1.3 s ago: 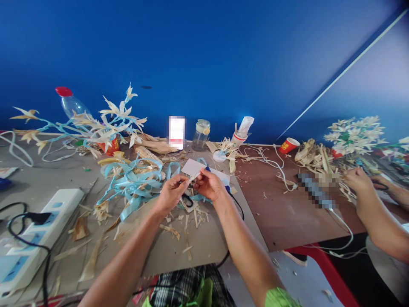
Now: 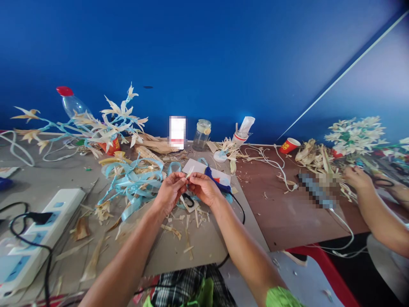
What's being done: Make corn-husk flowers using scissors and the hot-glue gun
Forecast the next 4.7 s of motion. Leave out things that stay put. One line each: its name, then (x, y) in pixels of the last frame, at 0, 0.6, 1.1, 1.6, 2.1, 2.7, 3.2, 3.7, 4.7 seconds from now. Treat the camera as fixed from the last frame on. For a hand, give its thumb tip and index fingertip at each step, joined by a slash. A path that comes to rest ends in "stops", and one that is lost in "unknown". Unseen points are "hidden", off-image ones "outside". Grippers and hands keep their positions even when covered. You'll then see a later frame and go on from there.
right hand: (189, 179)/(191, 179) (188, 179)/(190, 181) (190, 178)/(192, 181) (189, 177)/(190, 178) (189, 176)/(190, 178) (192, 176)/(192, 172) (207, 164)/(206, 174) (213, 163)/(214, 168) (197, 171)/(196, 173)

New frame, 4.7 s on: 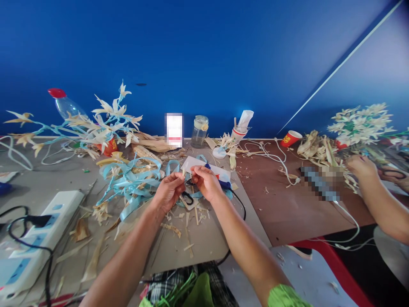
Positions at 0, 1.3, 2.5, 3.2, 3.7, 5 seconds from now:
corn-husk bud on wire stem: (183, 173) (166, 158) (175, 163) (176, 164) (176, 165) (162, 161)
wide pale corn-husk piece: hidden hidden (190, 171) (189, 169) (188, 169) (171, 162)
left hand: (186, 177)/(183, 179) (164, 165)/(165, 167) (177, 172)/(178, 170) (183, 176)/(182, 170) (184, 176)/(182, 171) (170, 167)/(167, 170)
right hand: (194, 168)/(193, 170) (194, 167)/(193, 168) (195, 172)/(196, 169) (194, 173)/(196, 168) (193, 173)/(196, 168) (191, 189)/(187, 182)

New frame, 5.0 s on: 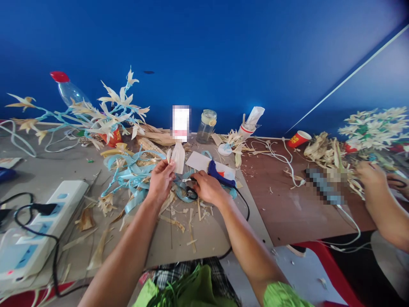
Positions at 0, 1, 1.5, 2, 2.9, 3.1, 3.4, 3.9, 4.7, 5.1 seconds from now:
corn-husk bud on wire stem: (169, 156) (168, 160) hidden hidden (180, 161) (182, 160) (181, 160) (165, 157) (158, 159) (160, 157)
black-handled scissors: (190, 188) (203, 157) (191, 175) (197, 165) (209, 162) (212, 161) (211, 161) (201, 165) (190, 186) (190, 185)
wide pale corn-husk piece: (178, 157) (176, 154) (177, 161) (180, 158) (192, 166) (195, 164) (195, 164) (177, 155) (166, 158) (168, 156)
left hand: (177, 163)/(174, 165) (174, 164)/(170, 168) (180, 167)/(180, 167) (177, 165)/(174, 167) (186, 168)/(183, 171) (188, 169)/(185, 172) (188, 169)/(184, 172) (176, 162)/(172, 165) (169, 161)/(165, 166) (170, 161)/(166, 160)
right hand: (195, 185)/(192, 178) (201, 165)/(203, 163) (193, 169)/(189, 173) (198, 171)/(193, 163) (200, 168)/(202, 161) (203, 165)/(205, 159) (202, 165)/(204, 158) (201, 176)/(195, 168) (190, 196)/(186, 190) (192, 191)/(187, 191)

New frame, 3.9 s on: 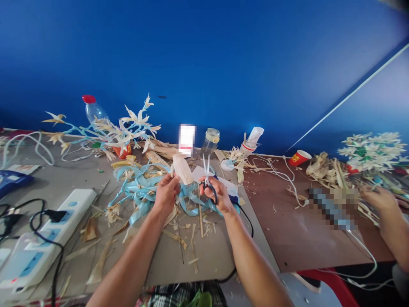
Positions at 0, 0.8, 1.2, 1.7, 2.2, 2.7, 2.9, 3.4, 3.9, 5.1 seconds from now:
black-handled scissors: (207, 179) (196, 199) (196, 198) (189, 195) (188, 192) stops
wide pale corn-husk piece: (183, 169) (173, 171) (174, 170) (177, 170) (177, 171) (178, 172) (179, 172) (177, 172) (177, 173) (175, 169)
right hand: (205, 190)/(200, 182) (195, 209)/(190, 203) (197, 205)/(191, 204) (186, 201)/(184, 198) (187, 198)/(183, 197) (187, 198)/(181, 197) (187, 196)/(181, 196) (187, 196)/(181, 197) (187, 196)/(181, 198) (184, 198)/(183, 197)

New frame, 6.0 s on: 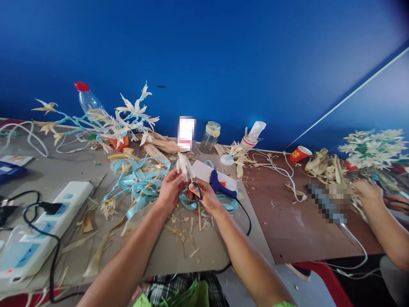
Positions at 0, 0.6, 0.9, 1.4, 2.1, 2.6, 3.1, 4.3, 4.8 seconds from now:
corn-husk bud on wire stem: (178, 166) (175, 163) (175, 163) (177, 163) (177, 163) (178, 164) (186, 168) (189, 171) (185, 171)
black-handled scissors: (193, 181) (196, 177) (206, 175) (217, 172) (227, 168) (212, 170) (213, 170) (216, 174) (218, 171)
wide pale corn-husk piece: (184, 165) (190, 162) (196, 166) (201, 170) (210, 169) (196, 181) stops
narrow corn-husk petal strip: hidden hidden (184, 171) (186, 171) (187, 167) (189, 165) (195, 169) (200, 176) (198, 176)
left hand: (188, 175)/(186, 171) (185, 173)/(183, 168) (183, 173)/(183, 169) (184, 175)/(184, 170) (185, 174)/(184, 169) (186, 175)/(184, 173) (194, 178)/(190, 180) (197, 180)/(195, 181) (194, 178)/(188, 181)
right hand: (189, 185)/(186, 187) (197, 176)/(190, 179) (210, 169)/(203, 173) (210, 172)/(213, 171) (221, 173)/(229, 164) (210, 175)/(214, 164) (209, 171)/(210, 165) (209, 171)/(215, 168) (213, 170)/(216, 165)

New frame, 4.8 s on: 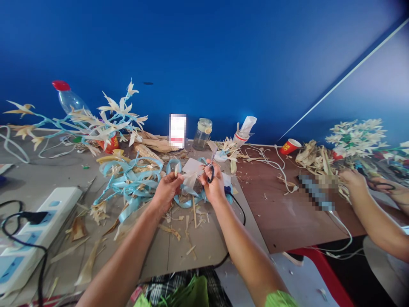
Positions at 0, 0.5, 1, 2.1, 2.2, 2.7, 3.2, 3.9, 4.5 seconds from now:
corn-husk bud on wire stem: (177, 170) (178, 169) (178, 169) (176, 167) (173, 167) (157, 163) (154, 164) (159, 164) (161, 164)
black-handled scissors: (211, 168) (213, 168) (215, 167) (205, 172) (204, 171) (194, 179) (192, 182) (187, 184) (192, 179)
narrow corn-husk petal strip: (191, 174) (192, 174) (190, 173) (188, 175) (187, 176) (176, 168) (172, 166) (175, 171) (177, 171)
left hand: (187, 176)/(181, 180) (187, 177)/(183, 181) (188, 177)/(184, 181) (187, 176)/(184, 172) (185, 175)/(182, 173) (171, 169)/(167, 167) (168, 168)/(164, 167) (173, 170)/(169, 169) (174, 170)/(170, 169)
right hand: (205, 167)/(209, 162) (207, 167)/(212, 163) (208, 168)/(214, 163) (197, 172)/(204, 168) (197, 172)/(202, 167) (187, 183)/(186, 175) (186, 189)/(184, 179) (184, 190)/(182, 183) (185, 183)/(186, 178)

